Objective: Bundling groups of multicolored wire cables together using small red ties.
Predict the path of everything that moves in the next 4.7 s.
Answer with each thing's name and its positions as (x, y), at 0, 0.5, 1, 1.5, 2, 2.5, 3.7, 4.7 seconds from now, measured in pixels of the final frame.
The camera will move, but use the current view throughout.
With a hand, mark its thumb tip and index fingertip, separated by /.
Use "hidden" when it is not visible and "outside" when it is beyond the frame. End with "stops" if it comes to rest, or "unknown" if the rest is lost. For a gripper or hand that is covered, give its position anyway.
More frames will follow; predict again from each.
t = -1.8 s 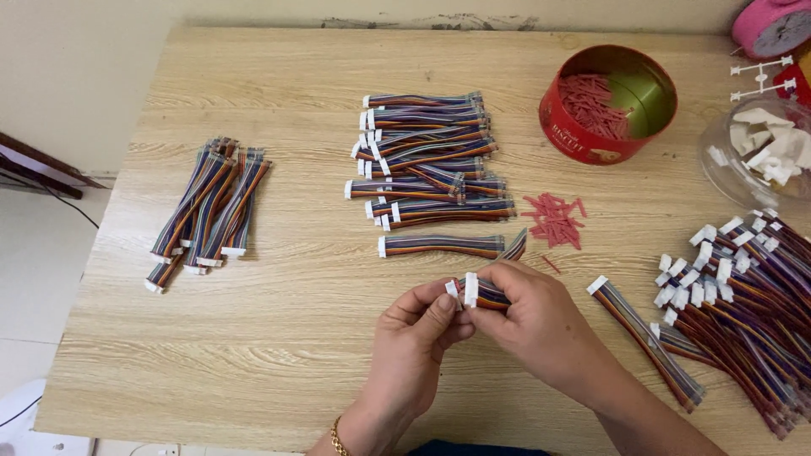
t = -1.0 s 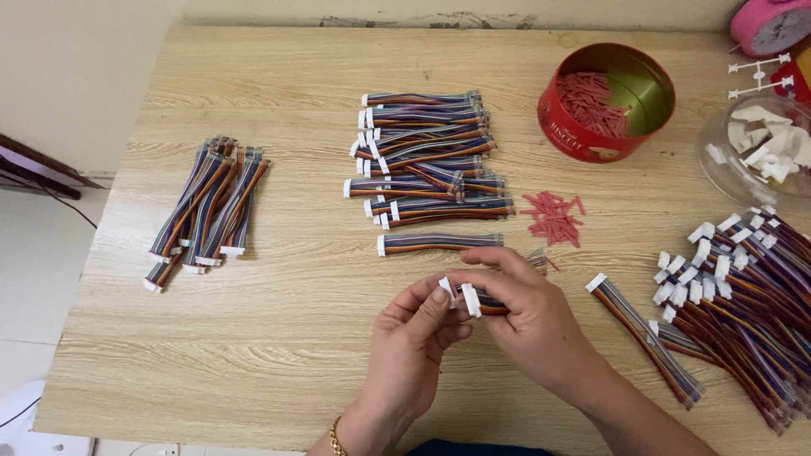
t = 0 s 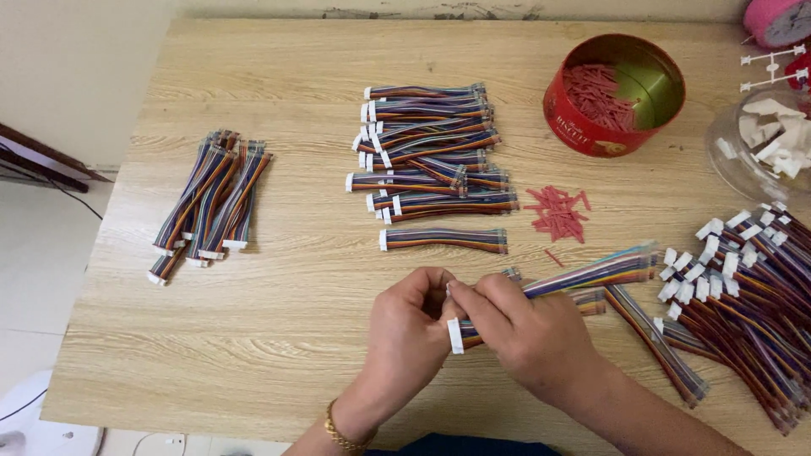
multicolored ribbon cable with white connector: (558, 280) (547, 277) (543, 266) (524, 263) (503, 279) (472, 312) stops
multicolored ribbon cable with wide white connector: (513, 319) (506, 321) (500, 307) (503, 305) (537, 315) (551, 266) (571, 303) (498, 297)
multicolored ribbon cable with white connector: (444, 237) (444, 237) (444, 237) (444, 237) (444, 237) (444, 237) (485, 226) (511, 266)
small red tie: (554, 257) (554, 257) (554, 257) (554, 257) (554, 257) hidden (518, 259) hidden
left hand: (464, 298)/(462, 294) (455, 298)/(461, 286) (454, 294)/(462, 285) (444, 288)/(452, 280) (456, 322)/(463, 310) (400, 313)/(391, 286) (411, 261)/(416, 246) (439, 281)/(440, 260)
right hand: (483, 319)/(456, 285) (483, 312)/(456, 281) (488, 324)/(456, 275) (489, 309)/(500, 298) (483, 326)/(495, 324) (514, 291)/(539, 262) (523, 269)/(510, 261) (486, 310)/(468, 246)

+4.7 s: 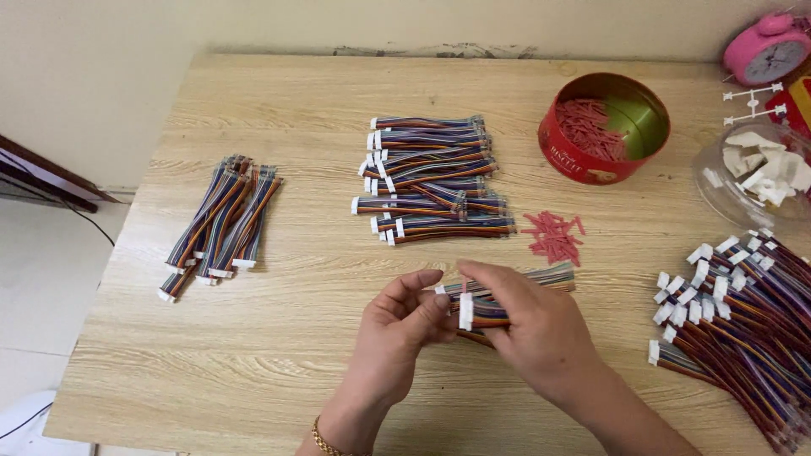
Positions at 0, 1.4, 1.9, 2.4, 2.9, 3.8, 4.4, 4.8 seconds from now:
multicolored ribbon cable with wide white connector: (494, 313) (635, 321) (581, 325) (502, 330) (498, 323) (511, 344) (505, 341) (504, 347)
multicolored ribbon cable with white connector: (507, 284) (484, 278) (484, 291) (538, 293) (529, 288) (538, 294) (530, 293) (526, 295)
multicolored ribbon cable with white connector: hidden (686, 359) outside (737, 335) stops
left hand: (438, 297)/(440, 277) (409, 292)/(395, 267) (411, 299)/(398, 273) (457, 301)/(442, 274) (461, 298)/(449, 270) (459, 319)/(443, 277) (455, 307)/(435, 278) (454, 305)/(440, 289)
right hand: (483, 326)/(466, 264) (644, 349)/(670, 350) (770, 335)/outside (499, 349)/(474, 280) (484, 339)/(468, 279) (493, 357)/(461, 297) (479, 353)/(460, 296) (478, 350)/(459, 301)

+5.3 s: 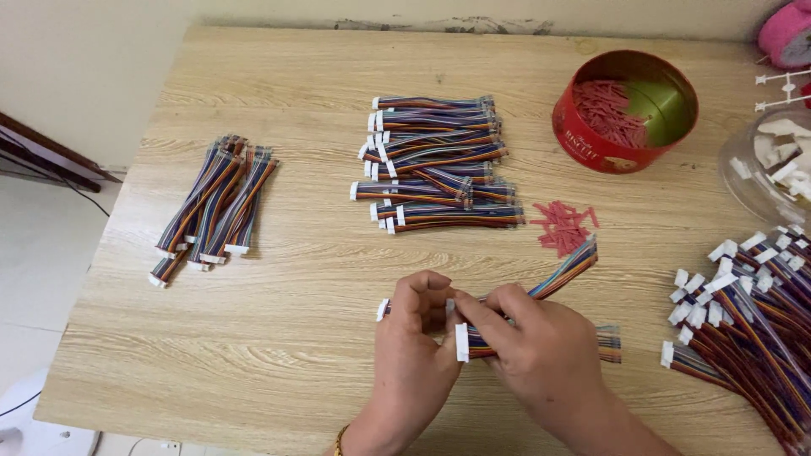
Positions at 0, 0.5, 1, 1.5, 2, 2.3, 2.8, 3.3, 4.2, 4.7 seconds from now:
multicolored ribbon cable with wide white connector: (507, 343) (506, 340) (508, 339) (510, 329) (510, 324) (511, 321) (529, 323) (556, 326) (598, 275) (629, 269)
multicolored ribbon cable with white connector: (532, 293) (534, 294) (538, 292) (543, 290) (535, 289) (536, 288) (521, 291) (527, 289) (476, 283) (476, 283)
left hand: (460, 310)/(444, 282) (458, 303)/(450, 287) (456, 301)/(443, 283) (455, 300)/(453, 276) (463, 299)/(459, 273) (459, 298)/(455, 273) (452, 292)/(453, 276) (469, 324)/(472, 308) (392, 303)/(387, 271) (351, 196)/(346, 184)
right hand: (476, 345)/(460, 296) (478, 348)/(462, 294) (479, 351)/(461, 291) (503, 347)/(476, 289) (492, 337)/(474, 289) (488, 337)/(475, 287) (488, 357)/(512, 281) (497, 330)/(521, 328) (565, 285)/(578, 263) (609, 273)/(616, 260)

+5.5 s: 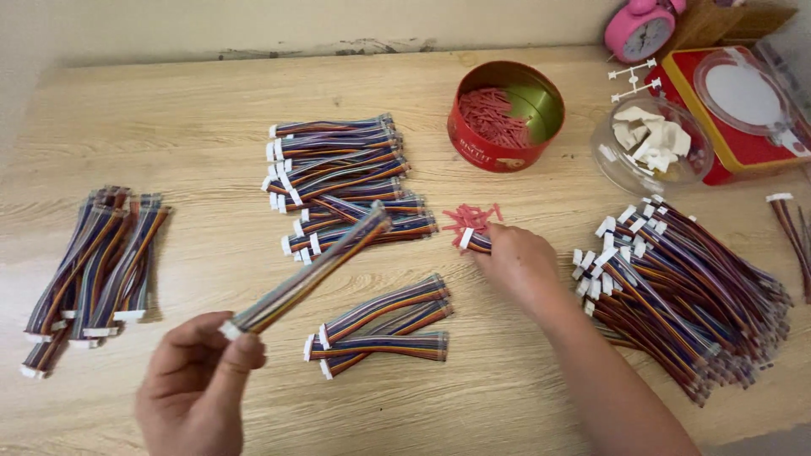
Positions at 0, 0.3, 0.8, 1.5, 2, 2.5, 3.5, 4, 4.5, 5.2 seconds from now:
multicolored ribbon cable with wide white connector: (487, 244) (523, 273) (497, 344) (417, 340) (426, 337) (423, 342) (488, 312) (654, 244) (551, 304) (433, 321)
multicolored ribbon cable with white connector: (308, 274) (342, 290) (428, 283) (439, 306) (438, 303) (442, 303) (449, 328) (418, 286) (441, 289) (442, 261)
small red tie: hidden (483, 249) (432, 325) (371, 326) (381, 320) hidden hidden hidden hidden (382, 313)
left hand: (247, 341)/(226, 320) (269, 333)/(269, 319) (351, 311)/(355, 302) (378, 332)/(359, 299) (381, 332)/(372, 310) (374, 328)/(370, 314) (373, 325)/(366, 292) (332, 312)/(337, 296) (354, 311)/(356, 300) (357, 307)/(363, 288)
right hand: (467, 256)/(491, 244) (482, 247)/(481, 246) (457, 316)/(445, 315) (397, 358)/(380, 298) (411, 363)/(379, 305) (410, 363)/(385, 310) (451, 302)/(443, 281) (571, 246)/(568, 239) (501, 305)/(496, 288) (396, 329)/(386, 292)

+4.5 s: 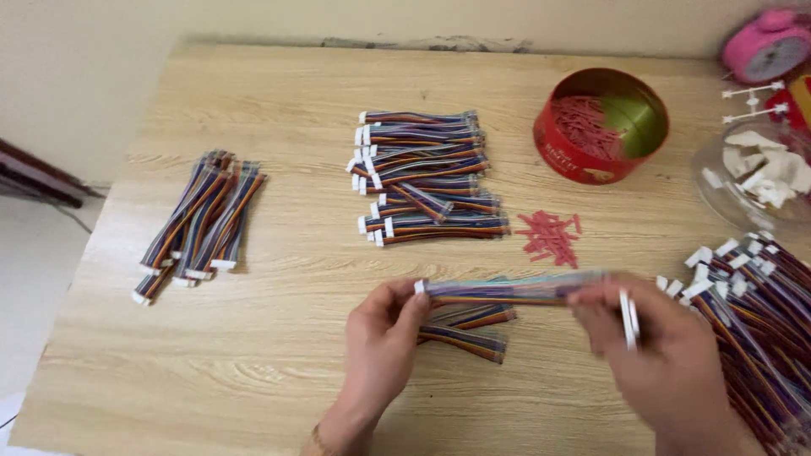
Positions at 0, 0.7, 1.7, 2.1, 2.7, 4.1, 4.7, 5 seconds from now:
multicolored ribbon cable with wide white connector: (636, 324) (505, 319) (483, 336) (488, 312) (481, 310) (491, 317) (497, 308) (495, 298)
multicolored ribbon cable with white connector: (512, 290) (519, 263) (525, 287) (516, 272) (532, 257) (535, 269) (537, 264) (527, 258)
left hand: (421, 297)/(423, 287) (427, 293)/(433, 277) (446, 311)/(436, 274) (441, 292)/(433, 256) (438, 284)/(445, 275) (451, 288)/(451, 265) (454, 284)/(460, 268) (454, 276)/(459, 260)
right hand: (578, 316)/(574, 298) (466, 320)/(461, 283) (470, 344)/(446, 292) (463, 326)/(446, 279) (467, 328)/(450, 272) (474, 323)/(459, 276) (475, 315)/(459, 269) (475, 310)/(454, 265)

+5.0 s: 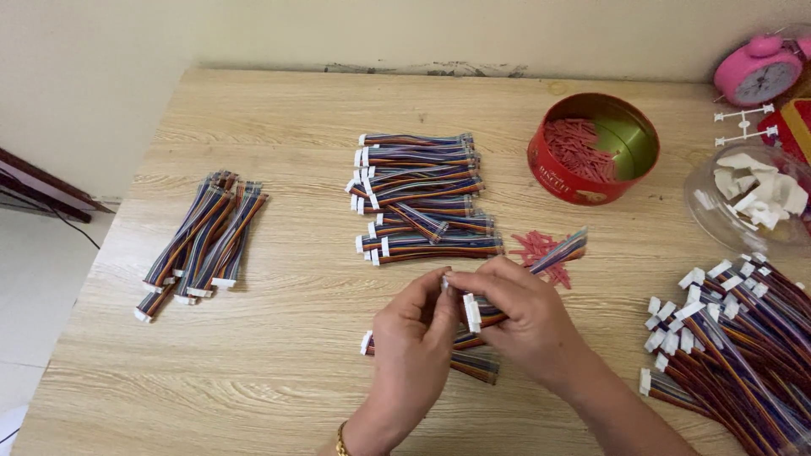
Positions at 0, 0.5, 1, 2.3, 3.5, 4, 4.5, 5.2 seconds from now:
multicolored ribbon cable with wide white connector: (492, 312) (503, 310) (492, 295) (538, 269) (545, 271) (751, 288) (503, 299) (472, 318)
multicolored ribbon cable with white connector: (522, 272) (517, 277) (515, 271) (450, 309) (442, 291) (442, 291) hidden hidden
multicolored ribbon cable with white connector: hidden hidden hidden hidden (423, 234) (439, 250) (516, 279) (503, 290)
left hand: (452, 290)/(457, 273) (446, 294)/(454, 288) (439, 280)/(451, 278) (380, 324)/(384, 313) (346, 266)/(350, 258) (380, 281)/(383, 269) (432, 291)/(433, 270) (440, 301)/(429, 271)
right hand: (473, 324)/(452, 278) (462, 316)/(455, 283) (455, 307)/(448, 270) (525, 283)/(519, 277) (538, 281)/(537, 260) (712, 288)/(714, 274) (471, 314)/(458, 285) (457, 332)/(443, 282)

